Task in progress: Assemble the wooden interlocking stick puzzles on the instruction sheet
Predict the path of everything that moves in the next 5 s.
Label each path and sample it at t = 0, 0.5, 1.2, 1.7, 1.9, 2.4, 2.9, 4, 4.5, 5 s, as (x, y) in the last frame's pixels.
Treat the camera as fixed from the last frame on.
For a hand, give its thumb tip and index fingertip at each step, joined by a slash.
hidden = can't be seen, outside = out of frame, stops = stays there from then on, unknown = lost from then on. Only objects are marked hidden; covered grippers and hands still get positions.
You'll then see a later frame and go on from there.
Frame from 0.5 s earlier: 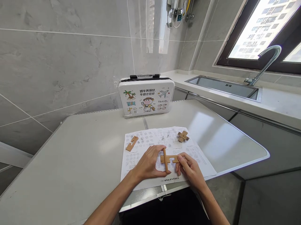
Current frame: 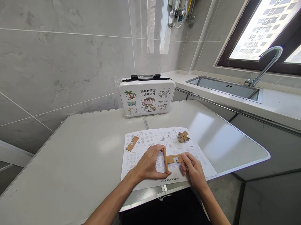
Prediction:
flat slotted wooden slat: (166, 161) (166, 161) (166, 162) (165, 160) (165, 160) (165, 160) (164, 159) (163, 148) (163, 152) (162, 152)
flat notched wooden slat: (175, 159) (176, 159) (176, 160) (175, 158) (175, 158) (175, 158) (176, 158) (171, 158) (168, 159) (168, 159)
left hand: (170, 175)/(168, 149) (170, 175)/(168, 150) (171, 177)/(167, 151) (168, 173)/(167, 149) (167, 173)/(168, 150) (166, 174)/(167, 150) (164, 170)/(166, 151) (159, 153)/(164, 147) (160, 155)/(166, 150) (160, 155)/(163, 150)
right hand: (183, 154)/(182, 164) (183, 154)/(183, 165) (183, 154)/(182, 164) (183, 154)/(183, 165) (183, 154)/(182, 164) (183, 154)/(183, 164) (184, 153)/(184, 164) (179, 155)/(179, 164) (173, 155)/(171, 158) (172, 153)/(172, 154)

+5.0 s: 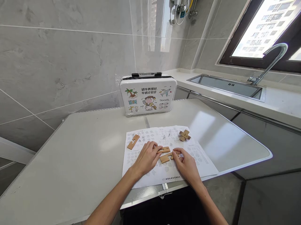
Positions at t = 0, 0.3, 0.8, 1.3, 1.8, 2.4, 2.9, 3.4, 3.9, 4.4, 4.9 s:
flat slotted wooden slat: (163, 150) (164, 151) (165, 154) (160, 145) (139, 137) (135, 137) stops
flat notched wooden slat: (169, 157) (169, 157) (170, 161) (166, 148) (145, 137) (141, 136) stops
short notched wooden block: (184, 135) (184, 135) (184, 135) (184, 135) (184, 135) (184, 135) (184, 135) (184, 135) (183, 136) (165, 152) (165, 153)
short notched wooden block: (184, 136) (184, 136) (184, 136) (184, 136) (184, 136) (184, 136) (184, 136) (184, 136) (183, 137) (166, 153) (166, 157)
short notched wooden block: (185, 136) (185, 136) (185, 136) (185, 136) (185, 136) (185, 136) (185, 136) (185, 136) (184, 137) (167, 153) (168, 155)
left hand: (161, 153)/(164, 148) (163, 154)/(165, 149) (171, 170)/(175, 158) (161, 155)/(169, 148) (145, 143)/(149, 138) (143, 143)/(145, 134) (155, 149)/(157, 141) (162, 157)/(166, 153) (161, 156)/(165, 154) (170, 159)/(168, 146) (172, 170)/(169, 145)
right hand: (173, 152)/(173, 152) (173, 152)/(173, 151) (173, 153)/(173, 151) (176, 152)/(176, 149) (175, 153)/(175, 150) (175, 153)/(174, 152) (174, 153)/(174, 153) (182, 146)/(183, 146) (185, 137)/(187, 143) (169, 156)/(168, 157) (170, 160)/(170, 167)

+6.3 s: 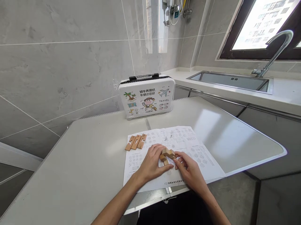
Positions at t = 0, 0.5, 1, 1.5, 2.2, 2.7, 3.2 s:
short notched wooden block: (164, 154) (165, 150) (156, 149) (161, 154) (159, 157) (162, 160) (143, 162)
short notched wooden block: (165, 159) (165, 159) (165, 159) (165, 159) (163, 157) (165, 159) (146, 161)
short notched wooden block: (171, 154) (171, 156) (172, 153) (172, 154) (168, 155) (168, 160) (149, 161)
left hand: (173, 167)/(170, 152) (165, 152)/(165, 153) (157, 151)/(155, 154) (163, 166)/(163, 154) (171, 167)/(165, 148) (171, 166)/(170, 153) (151, 164)/(153, 155)
right hand: (174, 159)/(172, 155) (174, 159)/(171, 156) (175, 157)/(177, 158) (175, 158)/(178, 161) (172, 160)/(173, 161) (172, 160)/(170, 162) (173, 159)/(172, 164)

